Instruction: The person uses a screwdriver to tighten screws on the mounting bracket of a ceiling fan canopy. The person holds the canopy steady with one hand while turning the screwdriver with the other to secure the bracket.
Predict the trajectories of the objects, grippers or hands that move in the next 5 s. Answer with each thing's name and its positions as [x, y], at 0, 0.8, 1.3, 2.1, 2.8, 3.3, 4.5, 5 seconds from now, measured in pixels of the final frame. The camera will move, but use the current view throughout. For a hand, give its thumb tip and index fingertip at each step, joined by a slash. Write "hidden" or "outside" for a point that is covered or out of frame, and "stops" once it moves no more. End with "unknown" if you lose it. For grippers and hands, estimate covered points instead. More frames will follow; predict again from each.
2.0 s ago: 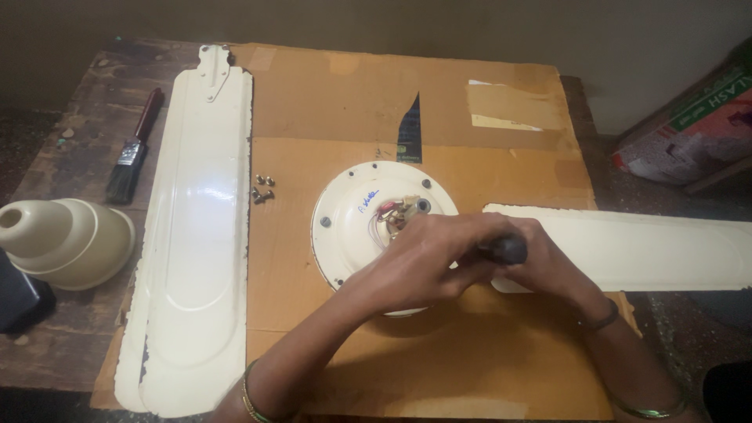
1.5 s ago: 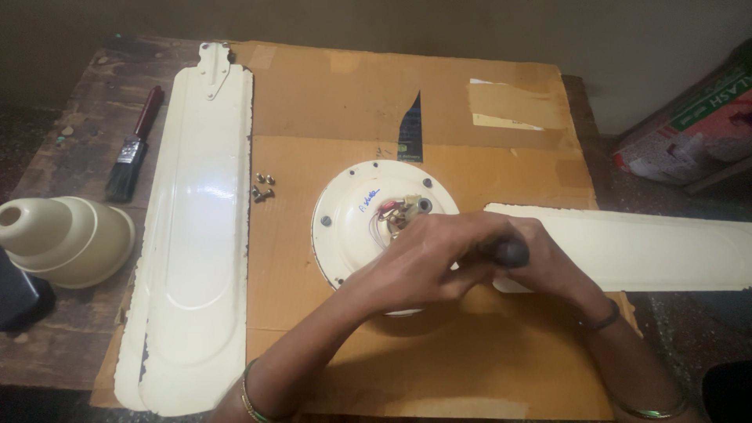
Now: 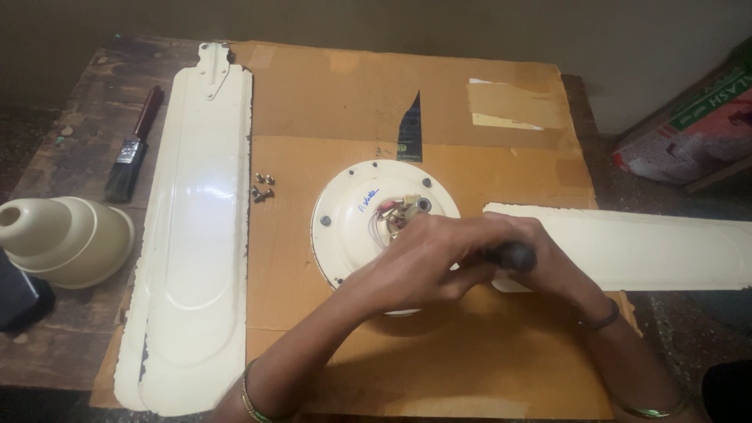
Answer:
black-handled screwdriver: [509, 255] [497, 238] [496, 249] [501, 247] [502, 245] [511, 258] [504, 254] [495, 255]
left hand: [490, 276]/[519, 236] [486, 266]/[507, 223] [496, 266]/[497, 231] [497, 270]/[514, 230] [492, 267]/[507, 221] [488, 275]/[511, 236] [489, 273]/[512, 238] [496, 270]/[507, 232]

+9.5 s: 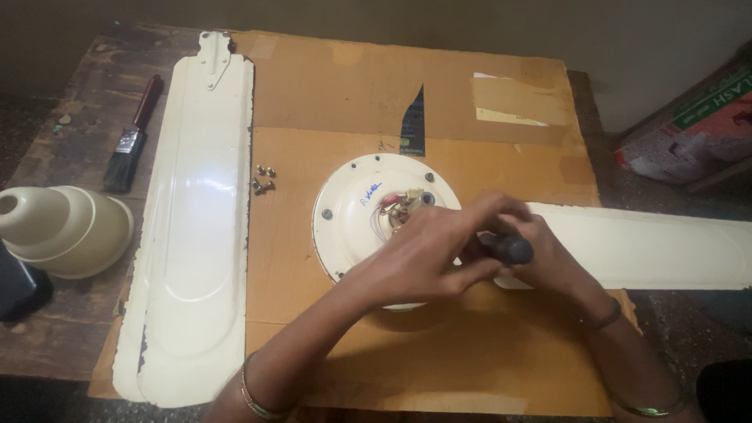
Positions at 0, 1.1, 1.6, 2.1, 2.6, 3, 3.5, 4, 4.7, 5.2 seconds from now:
black-handled screwdriver: [505, 248] [500, 247] [494, 241] [494, 242] [492, 244] [489, 240] [489, 240] [495, 242] [497, 248] [505, 251]
left hand: [493, 268]/[515, 219] [495, 265]/[507, 226] [496, 262]/[502, 224] [497, 266]/[494, 227] [496, 264]/[494, 226] [499, 262]/[498, 225] [496, 261]/[490, 223] [493, 266]/[504, 218] [494, 268]/[503, 229] [493, 266]/[500, 230]

